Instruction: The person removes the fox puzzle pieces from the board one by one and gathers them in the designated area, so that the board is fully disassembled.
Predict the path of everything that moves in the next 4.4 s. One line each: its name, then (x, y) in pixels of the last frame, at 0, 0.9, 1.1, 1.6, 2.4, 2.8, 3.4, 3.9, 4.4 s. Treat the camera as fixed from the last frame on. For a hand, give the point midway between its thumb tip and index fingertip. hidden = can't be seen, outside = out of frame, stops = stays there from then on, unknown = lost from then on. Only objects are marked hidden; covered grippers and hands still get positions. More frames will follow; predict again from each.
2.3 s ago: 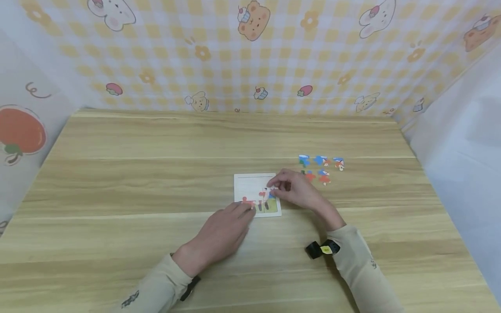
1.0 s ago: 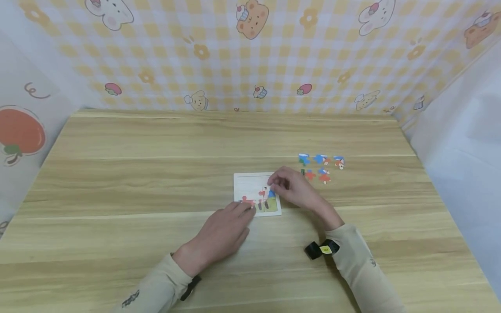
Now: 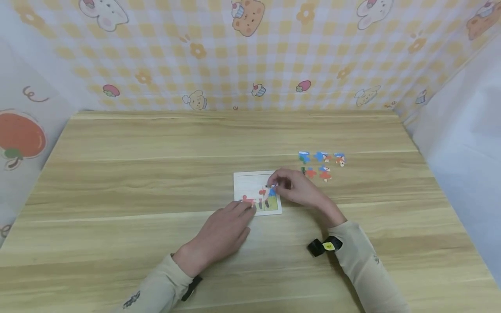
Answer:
blue, cream and orange puzzle piece: (268, 191) (269, 191) (269, 191) (269, 191) (268, 191) (268, 190) (276, 184) (316, 173) (345, 165)
right hand: (269, 188) (271, 188) (271, 188) (270, 188) (270, 187) (270, 187) (278, 181) (320, 169) (354, 163)

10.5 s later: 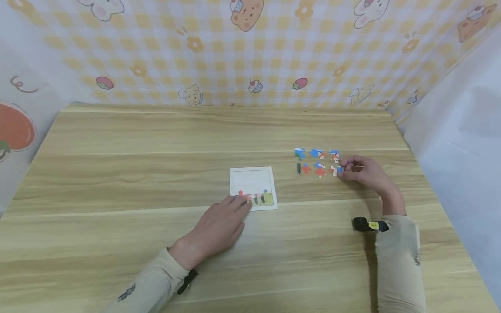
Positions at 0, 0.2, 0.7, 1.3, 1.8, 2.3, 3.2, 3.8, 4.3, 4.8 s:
left hand: (244, 213) (243, 213) (238, 211) (237, 205) (236, 206) (230, 202) (231, 201) (234, 203) (235, 209) (236, 208)

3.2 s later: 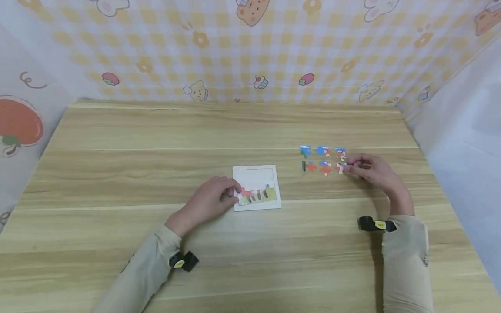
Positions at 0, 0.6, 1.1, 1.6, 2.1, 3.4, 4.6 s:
right hand: (347, 167) (348, 165) (348, 164) (349, 164) (371, 147) (274, 200) (260, 196)

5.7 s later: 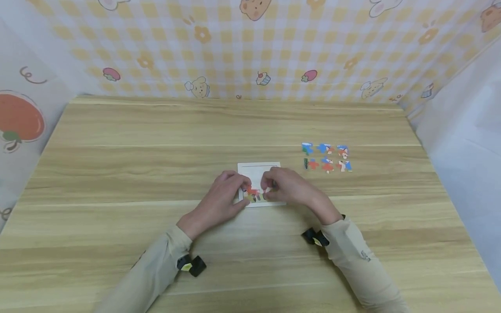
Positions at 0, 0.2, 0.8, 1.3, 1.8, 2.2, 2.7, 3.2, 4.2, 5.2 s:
orange and green corner puzzle piece: (251, 195) (251, 195) (252, 194) (252, 193) (252, 189) (251, 187) (256, 185) (291, 175) (313, 182) (311, 180)
left hand: (246, 196) (247, 196) (248, 196) (249, 194) (249, 192) (248, 190) (250, 186) (243, 183) stops
right hand: (263, 194) (263, 194) (262, 194) (260, 188) (253, 192) (252, 191) (258, 189) (292, 177) (315, 186) (313, 185)

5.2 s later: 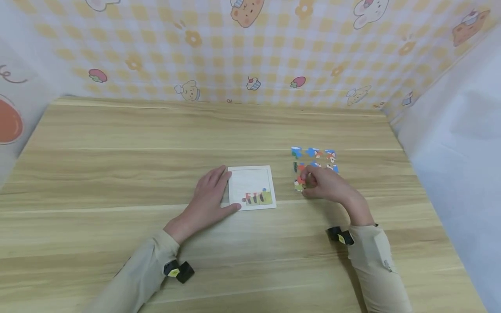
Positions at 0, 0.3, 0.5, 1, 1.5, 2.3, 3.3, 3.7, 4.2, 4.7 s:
right hand: (301, 188) (302, 188) (302, 188) (303, 188) (312, 184) (270, 198) (267, 200) stops

